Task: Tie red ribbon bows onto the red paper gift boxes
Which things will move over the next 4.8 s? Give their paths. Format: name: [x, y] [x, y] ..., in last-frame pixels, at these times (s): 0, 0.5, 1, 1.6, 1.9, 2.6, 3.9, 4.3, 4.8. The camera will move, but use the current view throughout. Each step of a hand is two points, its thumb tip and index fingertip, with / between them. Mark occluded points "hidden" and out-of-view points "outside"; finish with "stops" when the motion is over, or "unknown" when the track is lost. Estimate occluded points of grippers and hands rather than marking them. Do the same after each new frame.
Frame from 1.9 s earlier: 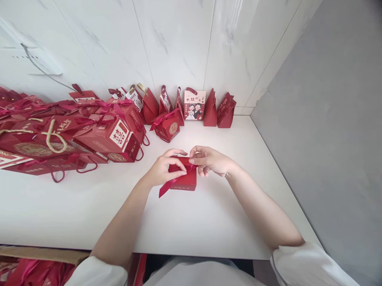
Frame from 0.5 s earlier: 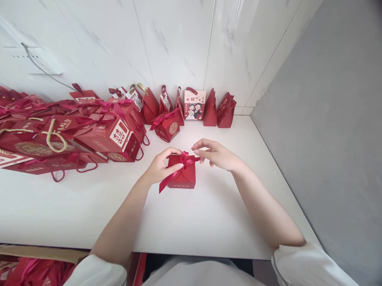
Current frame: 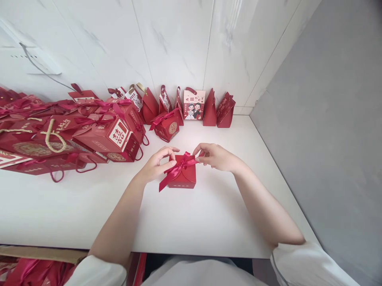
small red gift box with ribbon bow: [182, 173] [183, 173] [183, 174] [183, 174] [183, 175] [186, 171] [183, 184] stops
left hand: [175, 161]/[173, 163] [186, 167]/[182, 166] [186, 167]/[181, 167] [170, 161]/[170, 163] [183, 167]/[181, 166] [186, 167]/[180, 167] [176, 175]/[173, 173] [182, 174]/[176, 176] [186, 176]/[184, 175]
right hand: [197, 159]/[195, 158] [197, 164]/[197, 165] [201, 167]/[203, 168] [194, 153]/[188, 151] [184, 166]/[183, 162] [163, 191]/[169, 196] [192, 177]/[192, 176] [188, 174]/[189, 178] [192, 180]/[181, 172]

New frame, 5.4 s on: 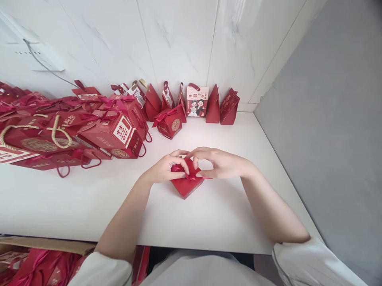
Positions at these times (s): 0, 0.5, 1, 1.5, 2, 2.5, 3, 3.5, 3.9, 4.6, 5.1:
left hand: [187, 174]/[188, 175] [186, 175]/[188, 176] [185, 174]/[189, 177] [186, 175]/[192, 175] [186, 174]/[193, 175] [189, 180]/[192, 177] [189, 179]/[191, 177] [187, 172]/[195, 168] [186, 170]/[190, 165] [188, 172]/[188, 171] [188, 172]/[187, 172]
right hand: [199, 174]/[197, 172] [198, 176]/[195, 181] [200, 172]/[197, 177] [201, 170]/[200, 173] [203, 171]/[201, 174] [200, 172]/[193, 176] [199, 172]/[198, 175] [201, 171]/[201, 173] [200, 161]/[198, 165] [196, 173]/[198, 170] [193, 170]/[198, 172]

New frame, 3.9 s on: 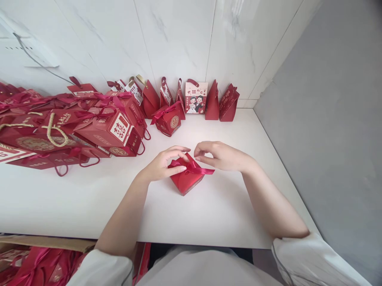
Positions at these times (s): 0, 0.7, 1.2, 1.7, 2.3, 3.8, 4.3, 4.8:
small red gift box with ribbon bow: [186, 176] [187, 176] [187, 176] [187, 176] [183, 176] [187, 176] [188, 175] [195, 178]
left hand: [185, 168]/[189, 163] [187, 169]/[187, 169] [187, 170]/[186, 170] [184, 170]/[184, 170] [180, 166]/[182, 166] [184, 168]/[176, 176] [183, 168]/[173, 174] [186, 174]/[188, 173]
right hand: [199, 159]/[197, 162] [195, 170]/[197, 168] [192, 168]/[197, 170] [190, 164]/[196, 167] [191, 165]/[198, 168] [194, 166]/[204, 168] [194, 165]/[203, 168] [202, 173]/[218, 176]

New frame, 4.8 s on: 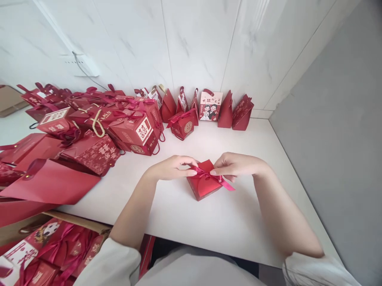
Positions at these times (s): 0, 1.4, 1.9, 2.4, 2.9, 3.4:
small red gift box with ribbon bow: [204, 180] [256, 199] stops
stack of red gift boxes with white label: [138, 129] [138, 129] [135, 129] [164, 127] [196, 119] [198, 122]
red ribboned box with gold emblem: [183, 126] [183, 126] [183, 126] [199, 125] [231, 127] [231, 127]
left hand: [197, 173]/[199, 173] [130, 151]/[122, 153] [134, 148]/[121, 144] [144, 141]/[144, 132] [176, 125]/[177, 121] [139, 145]/[130, 141]
right hand: [212, 174]/[227, 179] [169, 110]/[165, 117] [163, 112]/[153, 117] [193, 127]/[186, 124] [211, 138]/[217, 134] [167, 156]/[164, 147]

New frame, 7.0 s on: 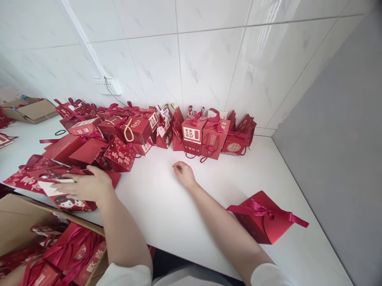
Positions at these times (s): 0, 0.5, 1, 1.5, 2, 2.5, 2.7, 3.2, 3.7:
small red gift box with ribbon bow: [264, 218] [264, 218] [264, 218] [264, 218] [264, 218] [264, 218] [264, 218] [261, 213] [225, 197]
red gift bag with cartoon couple: [81, 193] [144, 180] [163, 156] [161, 145] stops
left hand: [95, 166]/[65, 176] [135, 171]/[135, 173] unknown
right hand: [176, 168]/[173, 168] [178, 164]/[175, 165] [177, 163]/[180, 156] [168, 172]/[171, 158] [170, 173]/[171, 161] [175, 168]/[172, 162] [174, 186]/[171, 176] [265, 226]/[279, 190] [233, 219]/[248, 182]

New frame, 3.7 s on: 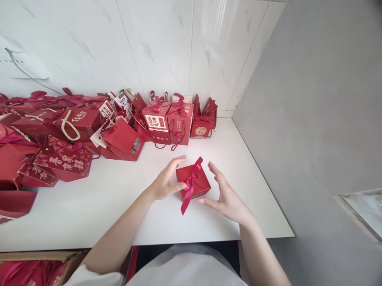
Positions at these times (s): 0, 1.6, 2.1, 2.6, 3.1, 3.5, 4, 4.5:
small red gift box with ribbon bow: [193, 182] [178, 158] [179, 159] [181, 160] [179, 158] [181, 158] [179, 156] [175, 155]
left hand: [185, 181]/[187, 161] [165, 162]/[170, 150] [166, 162]/[170, 151] [174, 165]/[172, 147] [167, 160]/[175, 150] [169, 161]/[175, 150] [169, 161]/[172, 148] [161, 155]/[174, 151]

